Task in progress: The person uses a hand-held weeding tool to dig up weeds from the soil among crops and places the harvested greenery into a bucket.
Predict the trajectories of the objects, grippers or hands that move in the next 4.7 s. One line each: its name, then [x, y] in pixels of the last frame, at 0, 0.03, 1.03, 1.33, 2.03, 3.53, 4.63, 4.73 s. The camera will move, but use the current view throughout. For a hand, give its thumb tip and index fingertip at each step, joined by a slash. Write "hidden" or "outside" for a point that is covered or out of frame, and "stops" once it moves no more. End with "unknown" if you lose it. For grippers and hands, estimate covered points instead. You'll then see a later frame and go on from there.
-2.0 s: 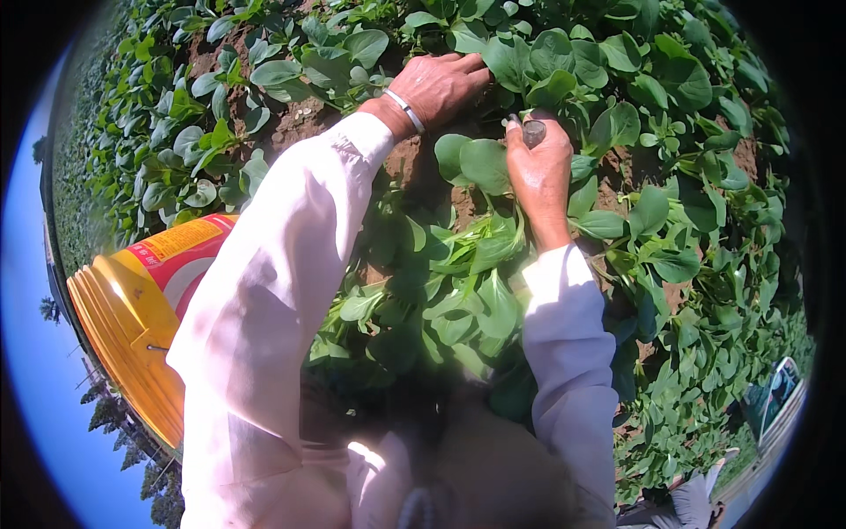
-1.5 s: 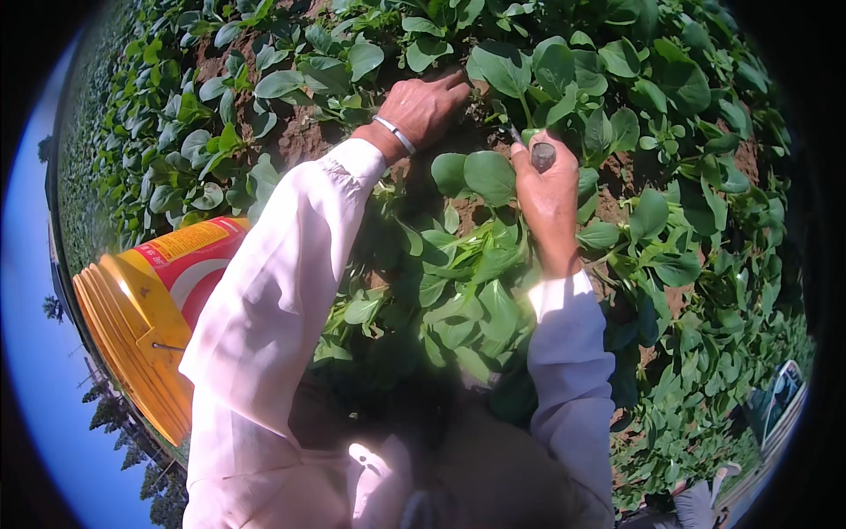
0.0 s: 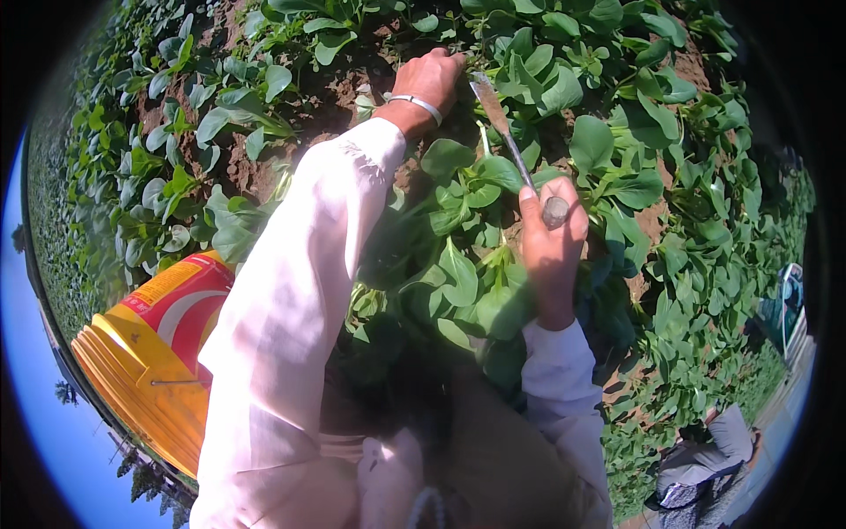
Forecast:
metal weeding tool with wooden handle: [513, 145] [513, 147] [524, 145] [534, 146] [538, 155] [411, 83] [384, 48] [390, 45]
bunch of leafy weeds: hidden hidden [449, 67] [470, 60] [374, 66] hidden hidden hidden
left hand: [444, 83]/[460, 64] [443, 81]/[460, 64] [437, 77]/[430, 59] [460, 70]/[460, 44] [356, 81]/[355, 52] [343, 77]/[348, 62] [324, 59]/[327, 45] [322, 53]/[323, 42]
right hand: [530, 190]/[544, 211] [532, 191]/[545, 213] [547, 190]/[560, 211] [555, 194]/[565, 216] [559, 193]/[567, 220] [434, 117]/[447, 110] [400, 71]/[411, 65] [404, 65]/[413, 57]

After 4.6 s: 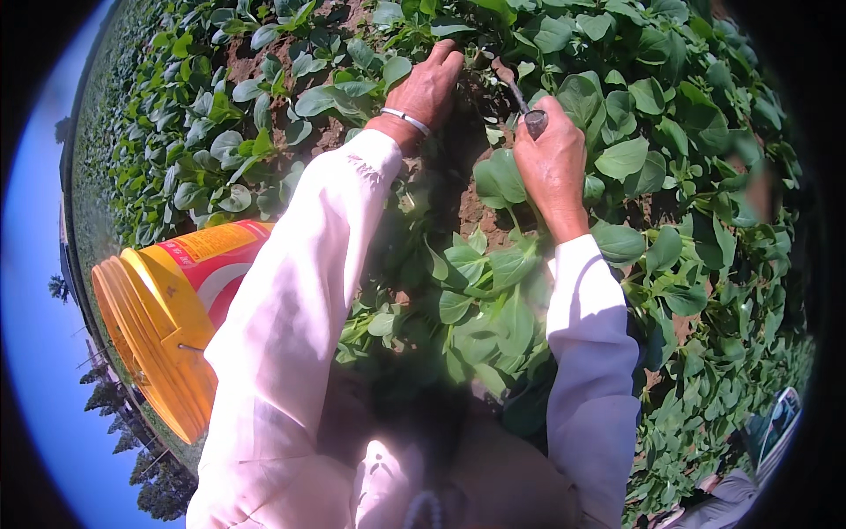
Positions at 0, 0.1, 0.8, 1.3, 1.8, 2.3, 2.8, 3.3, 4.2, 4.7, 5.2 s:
metal weeding tool with wooden handle: [517, 95] [524, 95] [512, 83] [542, 124] [564, 134] [571, 111] [575, 95] [519, 73] [555, 156] [504, 153] [629, 284]
bunch of leafy weeds: hidden hidden [477, 70] [481, 74] [485, 84] [486, 83] [476, 81] [489, 85] [69, 301] [149, 356] [160, 349]
left hand: [448, 78]/[455, 66] [445, 70]/[448, 60] [471, 66]/[452, 58] [472, 52]/[460, 53] [467, 44]/[468, 39] [459, 51]/[461, 45] [450, 46]/[453, 38] [468, 56]/[463, 59] [67, 313]/[53, 289] [224, 326]/[222, 304] [239, 346]/[242, 320]
right hand: [524, 124]/[536, 122] [531, 120]/[540, 115] [515, 91]/[525, 100] [551, 149]/[561, 160] [560, 150]/[571, 159] [555, 109]/[567, 119] [558, 98]/[564, 103] [523, 84]/[526, 82] [553, 166]/[561, 174] [517, 174]/[533, 192] [641, 336]/[662, 369]

